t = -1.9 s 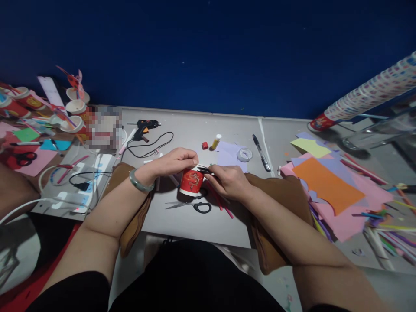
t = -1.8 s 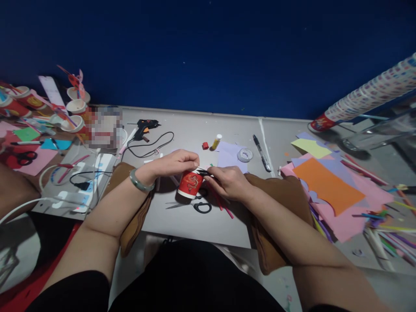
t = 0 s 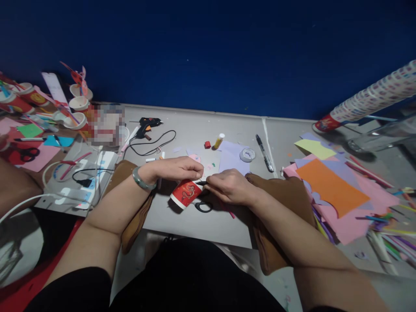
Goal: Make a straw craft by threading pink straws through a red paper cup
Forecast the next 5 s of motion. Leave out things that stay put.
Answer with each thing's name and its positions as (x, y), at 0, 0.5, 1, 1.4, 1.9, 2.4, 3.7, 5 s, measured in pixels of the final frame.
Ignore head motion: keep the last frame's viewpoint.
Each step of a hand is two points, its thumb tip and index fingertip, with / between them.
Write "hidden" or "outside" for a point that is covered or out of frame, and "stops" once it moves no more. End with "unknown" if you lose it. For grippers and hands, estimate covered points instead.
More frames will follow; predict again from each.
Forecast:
red paper cup: (186, 193) (206, 163) (205, 170) (205, 172) (205, 172) (206, 162) (206, 167) (201, 175)
small dark snips: (202, 183) (218, 161) (214, 165) (212, 165) (212, 165) (216, 163) (215, 162) (213, 165)
left hand: (201, 178)/(191, 179) (201, 153)/(200, 155) (202, 158)/(201, 162) (202, 161)/(201, 164) (202, 162)/(201, 165) (202, 157)/(200, 159) (205, 161)/(200, 162) (204, 162)/(197, 166)
right hand: (206, 186)/(214, 189) (215, 166)/(217, 168) (211, 169)/(213, 169) (211, 169)/(211, 168) (211, 168)/(210, 170) (213, 166)/(216, 169) (214, 165)/(217, 168) (212, 168)/(216, 171)

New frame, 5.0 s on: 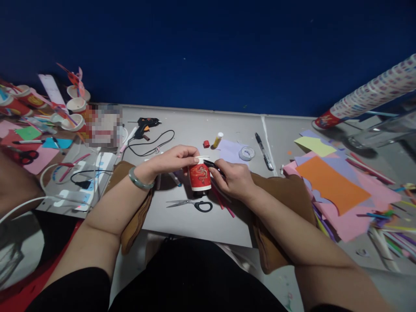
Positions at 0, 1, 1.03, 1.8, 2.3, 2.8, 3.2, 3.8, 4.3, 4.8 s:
red paper cup: (200, 175) (195, 183) (195, 183) (194, 187) (189, 133) (191, 144) (197, 150) (192, 161) (194, 161) (206, 164)
small dark snips: (211, 165) (207, 172) (207, 172) (207, 175) (214, 161) (222, 164) (222, 164) (222, 164) (222, 164) hidden
bunch of pink straws: (222, 199) (222, 199) (222, 199) (222, 199) (222, 199) (226, 206) (228, 194) (237, 153) (246, 146) hidden
left hand: (203, 161)/(196, 166) (201, 169)/(190, 173) (201, 169)/(190, 173) (201, 171)/(190, 175) (189, 135)/(181, 142) (193, 147)/(187, 151) (199, 156)/(198, 155) (200, 145)/(194, 139) (198, 173)/(202, 147) (211, 180)/(209, 152)
right hand: (211, 168)/(215, 171) (208, 175)/(213, 178) (208, 175)/(213, 178) (210, 178)/(213, 182) (214, 163)/(216, 161) (209, 188)/(216, 187) (210, 184)/(216, 183) (238, 138)/(240, 144) (235, 144)/(242, 145) (221, 166)/(222, 167)

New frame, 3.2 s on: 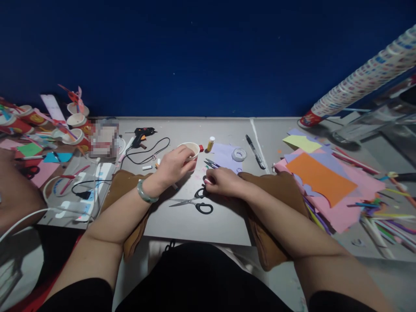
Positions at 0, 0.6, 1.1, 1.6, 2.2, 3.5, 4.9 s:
red paper cup: (190, 154) (186, 165) (188, 165) (198, 167) (201, 168) stops
bunch of pink straws: (216, 191) (219, 153) (223, 147) (218, 157) (239, 156) (242, 156) hidden
left hand: (193, 160)/(192, 159) (192, 149)/(187, 145) (193, 176)/(196, 151) (205, 182)/(201, 156) (208, 183)/(201, 157) (208, 181)/(202, 159) (206, 177)/(203, 155)
right hand: (206, 186)/(212, 185) (226, 141)/(230, 146) (224, 146)/(231, 147) (212, 168)/(213, 168) (210, 171)/(215, 173) (209, 170)/(214, 172) (215, 170)/(216, 173)

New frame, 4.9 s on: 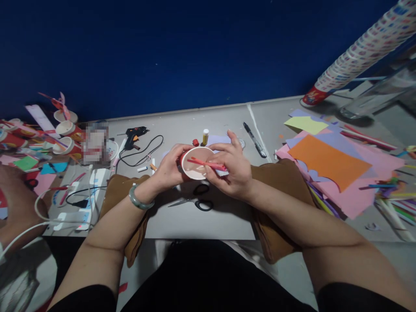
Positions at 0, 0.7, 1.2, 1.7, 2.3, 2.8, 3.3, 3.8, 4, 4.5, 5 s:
red paper cup: (194, 164) (195, 169) (196, 168) (197, 163) (198, 157) (198, 158) (201, 157) stops
bunch of pink straws: (208, 165) (207, 171) (207, 173) (205, 170) (216, 166) (210, 173) (221, 171) (226, 164) (223, 171) stops
right hand: (207, 167)/(209, 170) (200, 169)/(196, 170) (196, 170)/(196, 170) (194, 169)/(197, 170) (203, 161)/(203, 163) (198, 164)/(198, 164) (202, 165)/(200, 161) (206, 161)/(203, 157) (205, 164)/(202, 160) (205, 164)/(202, 161) (203, 164)/(199, 160)

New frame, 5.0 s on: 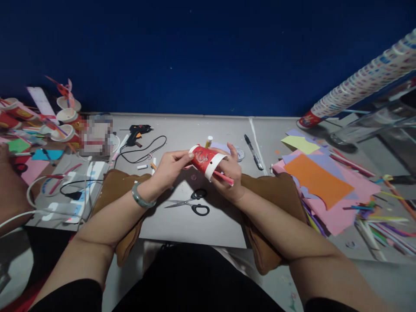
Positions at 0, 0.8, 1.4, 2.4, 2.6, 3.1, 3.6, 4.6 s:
red paper cup: (207, 161) (207, 162) (210, 159) (212, 159) (202, 159) (201, 169) (198, 163) (203, 173)
bunch of pink straws: (223, 178) (222, 181) (233, 163) (234, 174) (226, 164) (217, 163) (220, 164) (226, 174)
left hand: (196, 153)/(201, 156) (197, 154)/(201, 153) (199, 159)/(203, 153) (201, 160)/(201, 151) (203, 172)/(197, 146) (204, 182)/(205, 162) (203, 183)/(203, 153) (209, 193)/(214, 169)
right hand: (207, 169)/(203, 164) (206, 169)/(202, 169) (204, 158)/(205, 154) (210, 166)/(208, 161) (204, 164)/(210, 167) (201, 169)/(200, 170) (208, 165)/(204, 162) (210, 171)/(215, 174)

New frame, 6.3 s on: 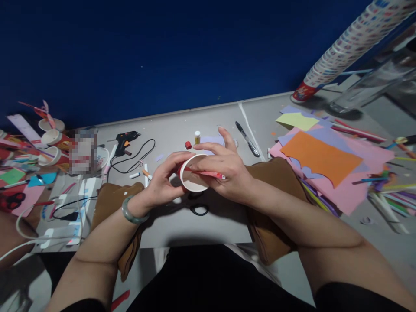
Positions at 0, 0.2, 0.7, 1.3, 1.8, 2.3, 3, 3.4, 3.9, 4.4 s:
red paper cup: (193, 173) (193, 173) (191, 173) (188, 163) (187, 170) (179, 165) (186, 169) (186, 176) (191, 165) (193, 167)
bunch of pink straws: (207, 173) (208, 174) (209, 176) (211, 173) (212, 159) (226, 135) (217, 165) hidden hidden hidden
left hand: (196, 188)/(195, 157) (195, 187)/(194, 156) (194, 187)/(193, 157) (176, 156)/(176, 145) (194, 184)/(190, 159) (180, 187)/(182, 159) (181, 184)/(185, 155) (189, 189)/(193, 161) (185, 184)/(166, 153) (192, 187)/(176, 169)
right hand: (193, 170)/(190, 175) (192, 171)/(190, 175) (193, 171)/(190, 175) (193, 167)/(193, 168) (195, 165)/(193, 167) (212, 134)/(214, 136) (207, 168)/(204, 170) (205, 180)/(200, 179) (194, 172)/(187, 171) (192, 180)/(185, 160)

